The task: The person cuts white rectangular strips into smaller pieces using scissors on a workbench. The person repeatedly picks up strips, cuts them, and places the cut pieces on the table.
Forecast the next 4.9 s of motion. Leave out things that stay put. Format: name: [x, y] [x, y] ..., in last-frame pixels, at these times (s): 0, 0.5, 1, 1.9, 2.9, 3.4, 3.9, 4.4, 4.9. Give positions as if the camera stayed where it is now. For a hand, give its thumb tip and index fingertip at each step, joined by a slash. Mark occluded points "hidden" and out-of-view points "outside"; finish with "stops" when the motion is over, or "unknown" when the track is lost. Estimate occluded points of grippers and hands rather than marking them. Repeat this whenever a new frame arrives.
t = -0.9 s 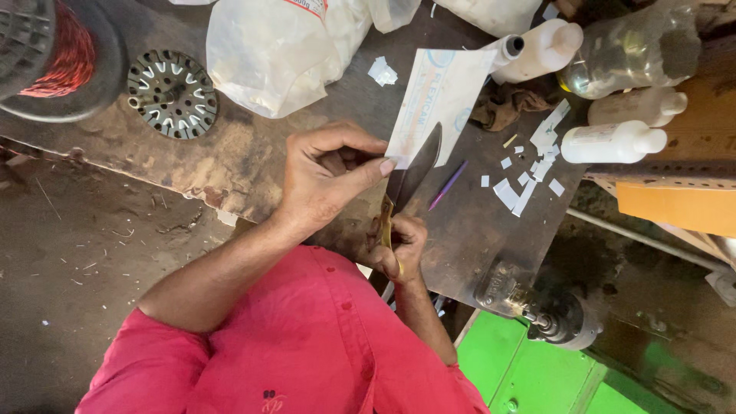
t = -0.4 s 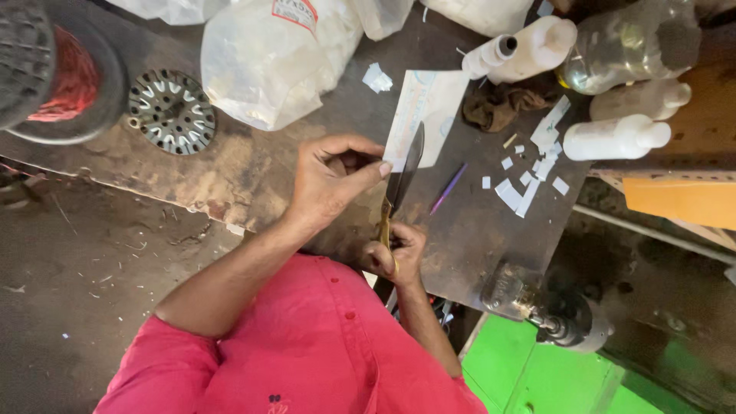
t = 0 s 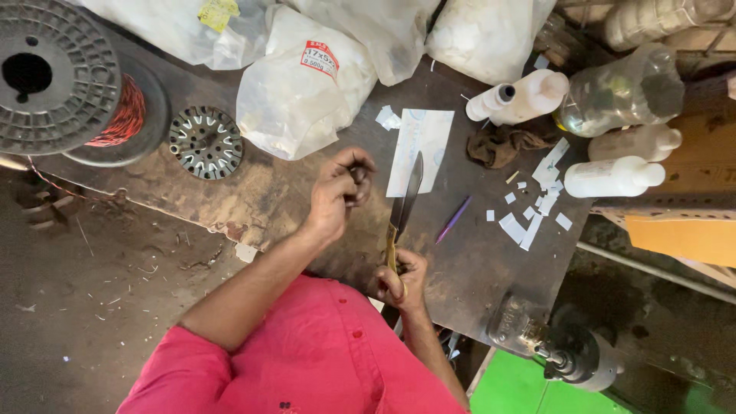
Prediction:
large brass-handled scissors: [397, 224] [386, 227] [385, 224] [392, 226] [388, 230] [390, 225] [388, 220] [396, 227] [324, 272]
white paper strip: [420, 147] [404, 152] [410, 151] [416, 175] [412, 185] [400, 180] [388, 173] [300, 219] [289, 232]
left hand: [358, 185]/[372, 165] [375, 196]/[383, 181] [395, 167]/[383, 158] [397, 186]/[392, 183] [395, 179]/[391, 160] [395, 186]/[391, 170] [388, 182]/[381, 163] [279, 245]/[291, 234] [255, 252]/[275, 242]
right hand: [381, 267]/[382, 269] [372, 272]/[375, 275] [363, 265]/[371, 267] [366, 262]/[374, 264] [366, 268]/[369, 270] [365, 262]/[370, 267] [372, 252]/[376, 263] [389, 254]/[395, 265] [335, 303]/[351, 314]

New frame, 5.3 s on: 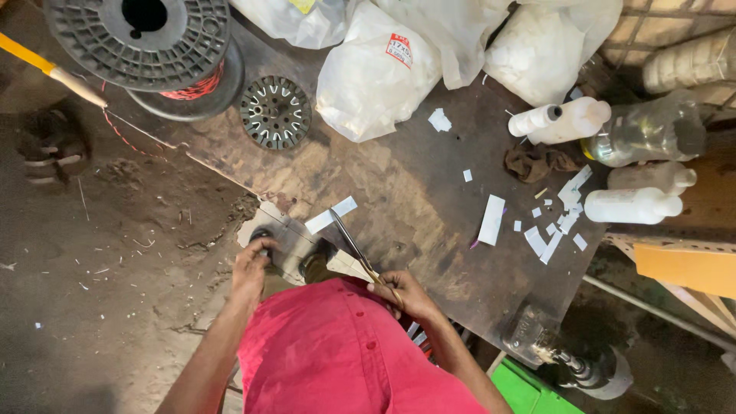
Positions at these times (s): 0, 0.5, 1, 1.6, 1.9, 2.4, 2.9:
left hand: [268, 261]/[280, 248] [291, 247]/[289, 243] [309, 232]/[307, 224] stops

